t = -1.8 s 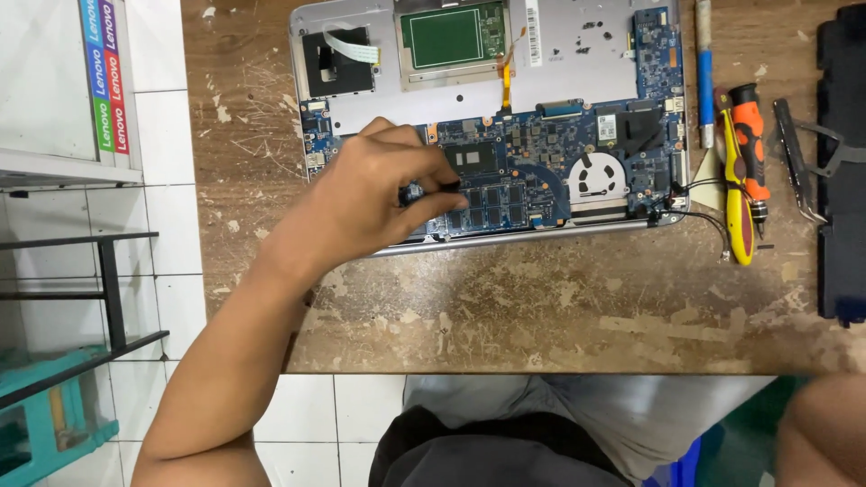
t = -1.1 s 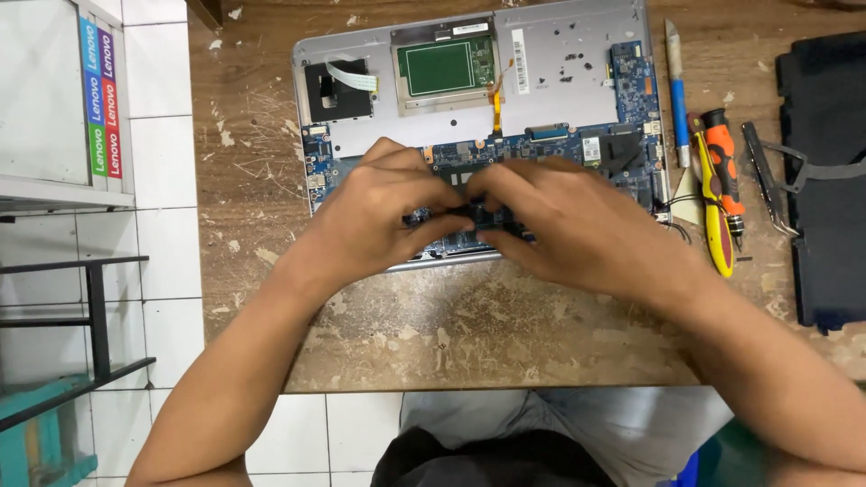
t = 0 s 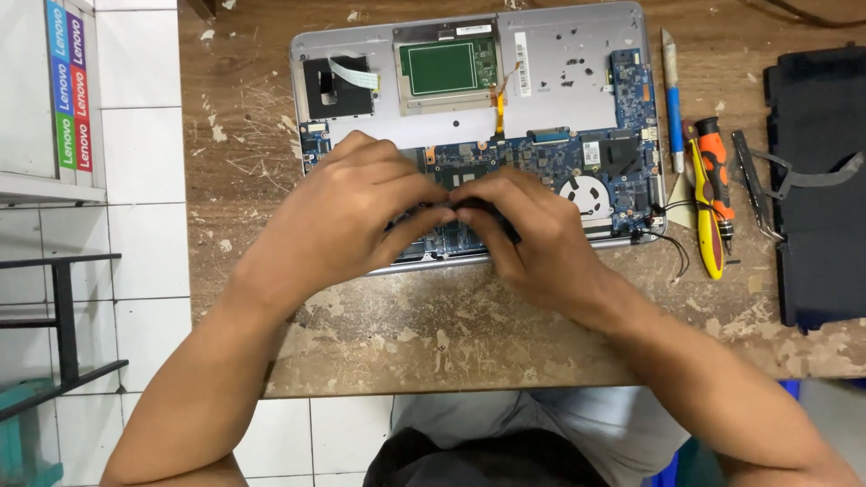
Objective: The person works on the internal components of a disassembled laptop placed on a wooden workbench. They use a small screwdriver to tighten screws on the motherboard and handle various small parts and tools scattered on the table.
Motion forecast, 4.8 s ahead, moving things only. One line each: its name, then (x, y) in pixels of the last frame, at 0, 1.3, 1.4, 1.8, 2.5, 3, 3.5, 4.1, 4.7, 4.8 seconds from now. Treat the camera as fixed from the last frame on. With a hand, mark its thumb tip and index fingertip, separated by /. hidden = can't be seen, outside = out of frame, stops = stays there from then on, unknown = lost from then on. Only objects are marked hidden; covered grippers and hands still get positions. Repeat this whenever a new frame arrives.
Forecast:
small black piece of tape: (471, 207) (498, 220) (500, 221) (522, 217) hidden hidden (509, 221) (526, 207) (539, 182) (538, 183)
left hand: (453, 222)/(441, 206) (451, 225)/(452, 217) (452, 224)/(454, 217) (454, 226)/(458, 218) (446, 283)/(469, 197) (445, 284)/(472, 193) (453, 277)/(471, 206) (462, 270)/(473, 208) stops
right hand: (463, 215)/(460, 199) (515, 225)/(510, 223) (512, 226)/(506, 226) (525, 225)/(522, 220) (482, 234)/(475, 233) (473, 230)/(468, 232) (517, 223)/(524, 227) (524, 214)/(526, 206) (526, 194)/(529, 179) (526, 193)/(530, 178)

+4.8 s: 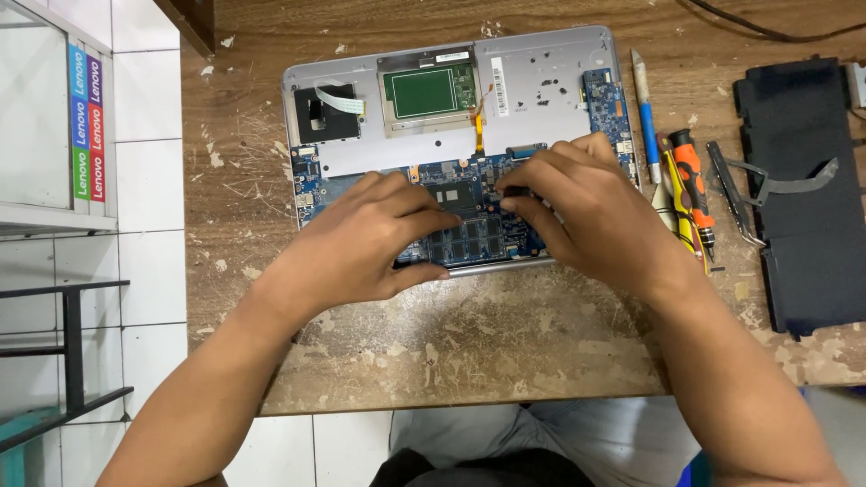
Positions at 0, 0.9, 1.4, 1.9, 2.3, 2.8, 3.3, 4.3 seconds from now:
small black piece of tape: (516, 192) (508, 206) (494, 227) (482, 218) (490, 238) (499, 249) stops
right hand: (505, 202)/(507, 188) (495, 225)/(495, 206) (485, 238)/(485, 230) (484, 222)/(485, 217) (483, 249)/(482, 241) (488, 263)/(491, 255) (485, 262)/(487, 254) (486, 258)/(481, 250)

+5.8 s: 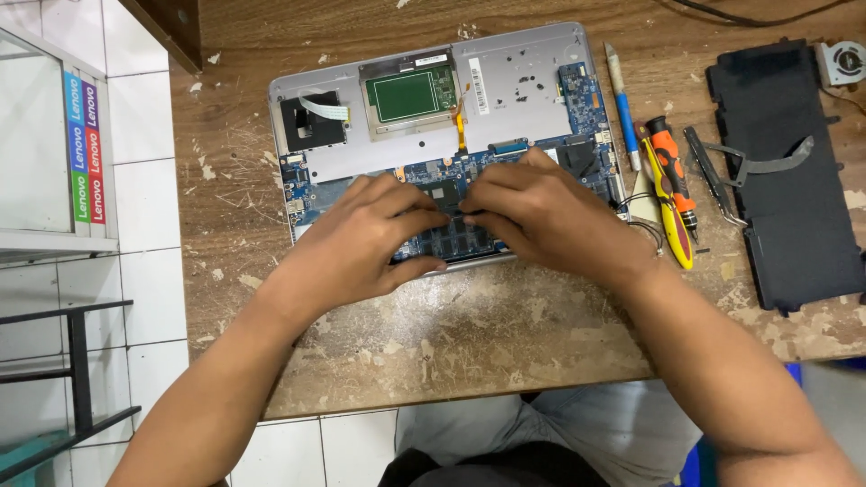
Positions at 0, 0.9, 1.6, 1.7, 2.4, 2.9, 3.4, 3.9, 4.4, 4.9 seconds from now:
small black piece of tape: (476, 214) (498, 206) (502, 215) (505, 239) (481, 214) (475, 215) (480, 217) (471, 222) (478, 223) (474, 213)
left hand: (441, 272)/(444, 222) (442, 273)/(445, 224) (441, 272)/(445, 223) (440, 273)/(444, 223) (442, 274)/(444, 223) (441, 274)/(443, 223) (443, 273)/(444, 220) (442, 265)/(452, 189) (433, 245)/(437, 212) (436, 248)/(437, 220)
right hand: (471, 220)/(468, 214) (481, 221)/(483, 213) (483, 228)/(487, 221) (485, 257)/(486, 248) (466, 226)/(466, 214) (467, 225)/(463, 213) (466, 230)/(466, 221) (464, 232)/(466, 227) (467, 232)/(468, 225) (465, 219)/(464, 212)

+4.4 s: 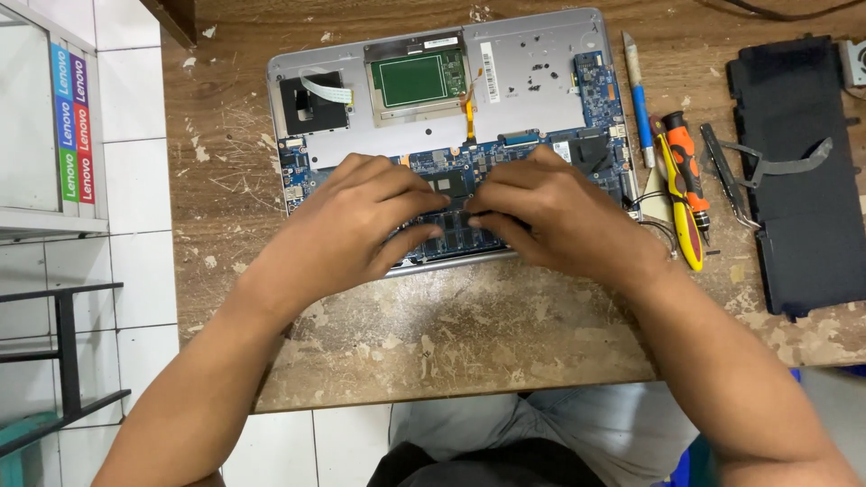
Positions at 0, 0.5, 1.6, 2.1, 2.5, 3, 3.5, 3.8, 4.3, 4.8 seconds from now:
small black piece of tape: (484, 215) (481, 205) (472, 244) (447, 208) (450, 249) (447, 231) (445, 215) (464, 248) (445, 215) (442, 220)
left hand: (437, 238)/(442, 202) (441, 241)/(442, 211) (424, 207)/(433, 190) (421, 199)/(426, 191) (422, 200)/(432, 188) (422, 202)/(430, 189) (425, 207)/(431, 192) (428, 213)/(437, 194) (429, 208)/(433, 193) (413, 191)/(443, 156)
right hand: (473, 225)/(474, 218) (470, 211)/(471, 203) (458, 260)/(459, 248) (438, 213)/(439, 209) (438, 257)/(441, 249) (437, 235)/(443, 230) (439, 208)/(445, 208) (446, 256)/(446, 250) (441, 213)/(444, 212) (439, 225)/(443, 224)

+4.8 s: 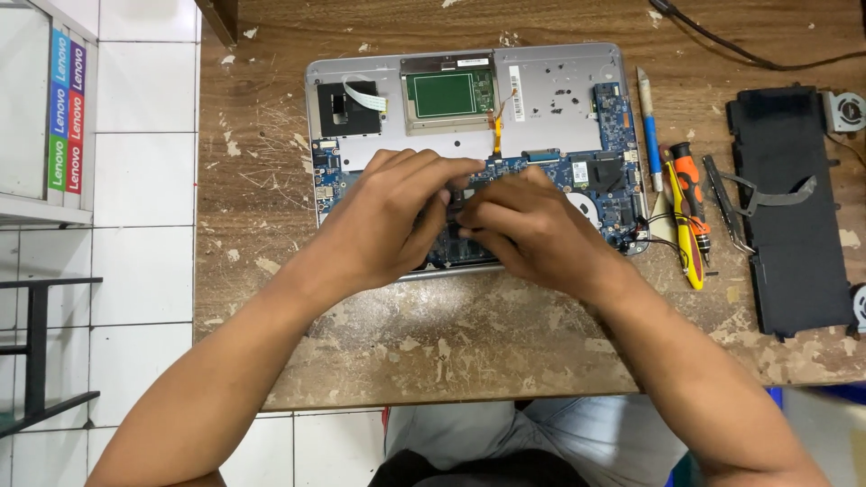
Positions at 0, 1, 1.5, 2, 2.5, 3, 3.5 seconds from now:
small black piece of tape: (468, 229) (482, 254) (482, 216) (474, 225) (522, 214) (532, 244) (519, 203)
left hand: (445, 199)/(477, 168) (434, 217)/(471, 205) (432, 212)/(470, 191) (431, 208)/(472, 178) (427, 198)/(473, 179) (427, 198)/(471, 185) (428, 199)/(470, 187)
right hand: (465, 233)/(470, 233) (462, 261)/(466, 255) (466, 222)/(474, 215) (470, 224)/(472, 224) (513, 221)/(523, 222) (517, 260)/(513, 254) (509, 208)/(513, 199)

